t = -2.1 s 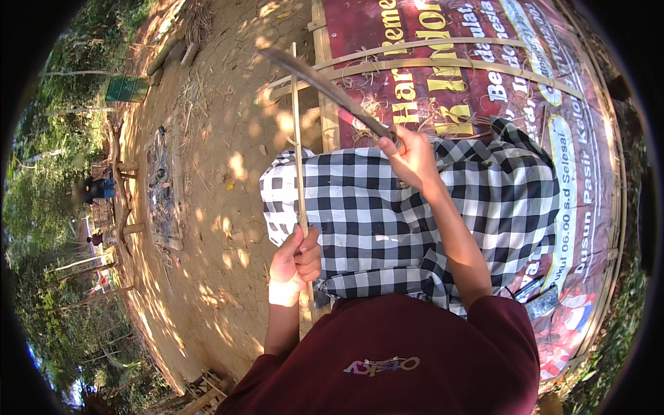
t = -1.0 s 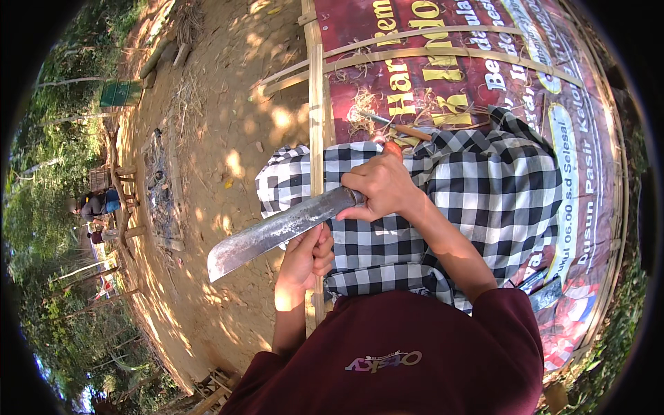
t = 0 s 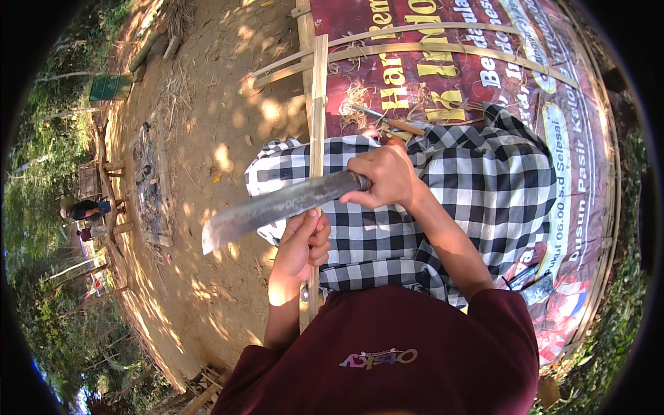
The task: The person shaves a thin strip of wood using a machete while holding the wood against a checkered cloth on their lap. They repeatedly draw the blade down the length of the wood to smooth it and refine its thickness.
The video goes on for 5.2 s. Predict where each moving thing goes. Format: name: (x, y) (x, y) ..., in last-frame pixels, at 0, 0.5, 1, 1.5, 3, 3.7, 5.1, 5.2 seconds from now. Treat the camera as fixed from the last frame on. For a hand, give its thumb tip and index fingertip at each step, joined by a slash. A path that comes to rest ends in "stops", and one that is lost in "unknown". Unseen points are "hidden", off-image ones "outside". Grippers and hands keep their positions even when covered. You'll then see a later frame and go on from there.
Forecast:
machete with orange handle: (297, 198) (308, 186) (322, 150) (326, 133) (301, 156) (326, 120) (371, 62) (462, 43)
thin bamboo strip: (316, 171) (330, 197) (329, 208) (319, 205) (195, 174) (261, 78) (288, 168) (269, 179)
left hand: (312, 207)/(316, 230) (321, 228)/(322, 251) (321, 247)/(321, 268) (314, 238)/(316, 257) (261, 185)/(248, 175) (285, 125)/(265, 95) (279, 200)/(297, 212) (265, 219)/(283, 230)
right hand: (341, 195)/(362, 171) (349, 173)/(372, 152) (362, 147)/(383, 131) (365, 147)/(389, 136) (344, 199)/(344, 181) (337, 186)/(338, 164) (404, 103)/(422, 110) (458, 77)/(459, 99)

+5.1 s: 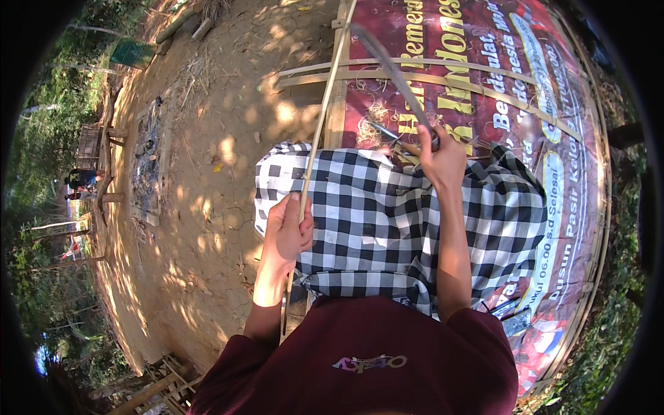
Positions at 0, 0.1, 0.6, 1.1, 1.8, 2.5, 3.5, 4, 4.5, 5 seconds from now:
machete with orange handle: (403, 87) (486, 86) (301, 195) (306, 199) (305, 210) (304, 219) (305, 226) (331, 149) (315, 187) (395, 93)
thin bamboo strip: (310, 166) (288, 173) (320, 169) (333, 171) (343, 178) (336, 179) (339, 180) (332, 184) (336, 169) (326, 180)
left hand: (295, 195)/(309, 209) (276, 210)/(291, 224) (308, 193)/(322, 196) (321, 204)/(332, 215) (325, 206)/(340, 213) (323, 205)/(334, 213) (324, 215)/(329, 220) (316, 221)/(323, 227) (313, 215)/(329, 230) (308, 221)/(327, 238)
right hand: (425, 130)/(438, 140) (476, 117)/(472, 136) (345, 208)/(367, 191) (343, 214)/(369, 194) (346, 216)/(372, 196) (342, 218)/(368, 198) (342, 221)/(367, 199) (365, 180)/(388, 171) (350, 210)/(378, 193) (409, 145)/(425, 149)

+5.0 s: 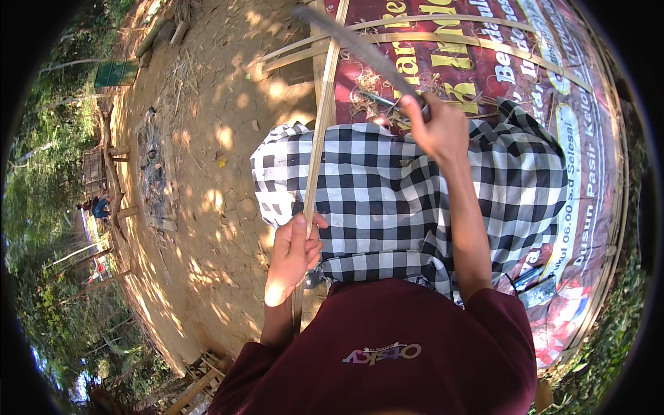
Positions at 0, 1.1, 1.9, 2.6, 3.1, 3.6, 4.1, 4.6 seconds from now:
machete with orange handle: (373, 58) (302, 193) (285, 236) (467, 44) (295, 182) (327, 113) (301, 197) (296, 210)
thin bamboo strip: (314, 166) (327, 164) (322, 182) (274, 201) (344, 167) (334, 190) (323, 178) (318, 185)
left hand: (302, 213)/(326, 227) (327, 214)/(335, 218) (322, 228)/(329, 234) (285, 246)/(296, 249) (335, 222)/(345, 225) (324, 240)/(335, 243) (316, 224)/(328, 227) (316, 219)/(327, 222)
right hand: (399, 112)/(420, 114) (342, 189)/(376, 166) (328, 238)/(349, 212) (461, 73)/(450, 97) (340, 195)/(356, 180) (357, 149)/(373, 149) (335, 205)/(365, 187) (331, 214)/(363, 194)

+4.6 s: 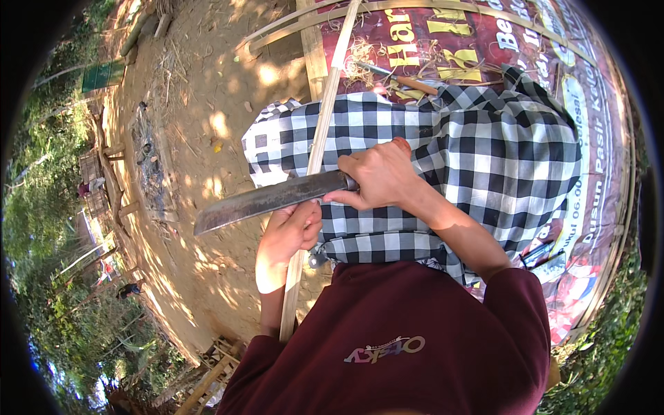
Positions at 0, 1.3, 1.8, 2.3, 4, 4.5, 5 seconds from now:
machete with orange handle: (293, 191) (311, 172) (326, 84) (323, 90) (340, 80) (332, 120) (334, 129)
thin bamboo strip: (314, 163) (323, 149) (324, 153) (327, 148) (331, 149) (327, 147) (336, 154)
left hand: (315, 200)/(327, 203) (322, 214)/(333, 218) (323, 224)/(331, 230) (325, 233)/(331, 241) (329, 241)/(333, 250) (326, 246)/(329, 255) (329, 250)/(331, 261)
right hand: (330, 194)/(364, 170) (346, 158)/(373, 139) (362, 105)/(388, 100) (363, 110)/(389, 106) (373, 100)/(395, 100) (366, 125)/(390, 114) (370, 118)/(386, 103)

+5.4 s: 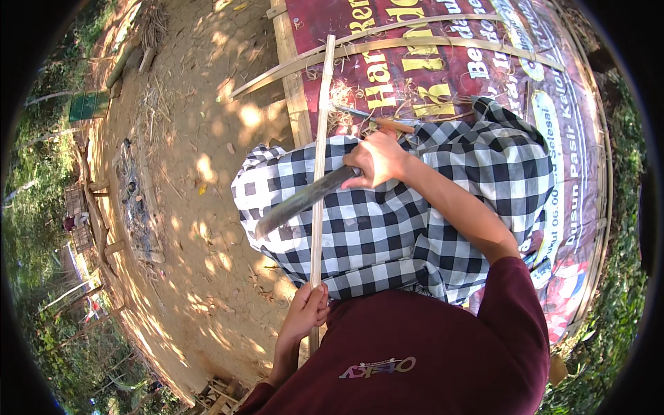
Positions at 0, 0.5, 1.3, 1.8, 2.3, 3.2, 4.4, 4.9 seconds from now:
machete with orange handle: (316, 191) (329, 113) (311, 218) (312, 203) (311, 243) (327, 206) (316, 239) (318, 229)
thin bamboo strip: (319, 176) (319, 194) (329, 185) (328, 189) (327, 210) (325, 228) (329, 218) (333, 212)
left hand: (323, 283)/(326, 294) (324, 289)/(326, 299) (327, 285)/(332, 294) (328, 284)/(332, 292) (329, 285)/(333, 291) (330, 270)/(337, 277) (333, 267)/(341, 259) (334, 268)/(339, 256)
right hand: (347, 175)/(367, 156) (351, 135)/(374, 132) (341, 214)/(361, 190) (346, 207)/(370, 194) (336, 247)/(363, 227) (369, 224)/(394, 216) (353, 239)/(376, 222) (350, 237)/(377, 218)

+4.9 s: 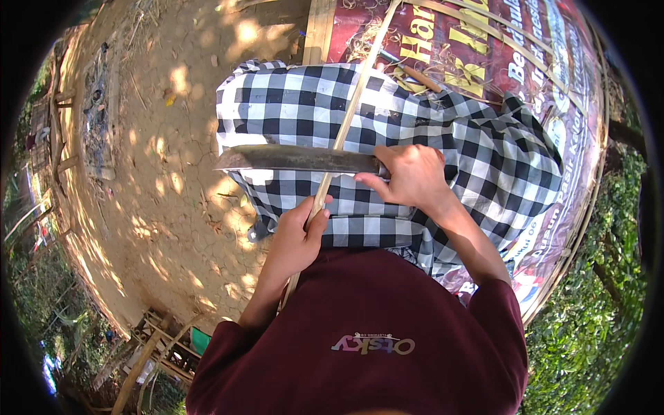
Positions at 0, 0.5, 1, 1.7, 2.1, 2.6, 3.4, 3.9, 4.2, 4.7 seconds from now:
machete with orange handle: (316, 160) (312, 178) (338, 118) (323, 165) (322, 166) (331, 151) (326, 139) (379, 68) (308, 183) (314, 157)
thin bamboo strip: (338, 145) (334, 153) (339, 151) (342, 140) (336, 143) (340, 134) (335, 126) (317, 153) (321, 152) (328, 142)
left hand: (325, 209)/(331, 197) (325, 205)/(327, 195) (326, 214)/(330, 201) (324, 214)/(326, 204) (322, 215)/(332, 209) (318, 217)/(328, 219) (317, 206)/(324, 210) (305, 227)/(313, 230) (308, 217)/(310, 214) (308, 218)/(305, 215)
right hand: (356, 178)/(387, 166) (350, 189)/(381, 177) (368, 157)/(401, 152) (363, 176)/(391, 162) (364, 175)/(390, 164) (369, 167)/(396, 160) (363, 157)/(395, 147) (409, 101)/(433, 108) (345, 190)/(375, 176) (348, 171)/(378, 160)

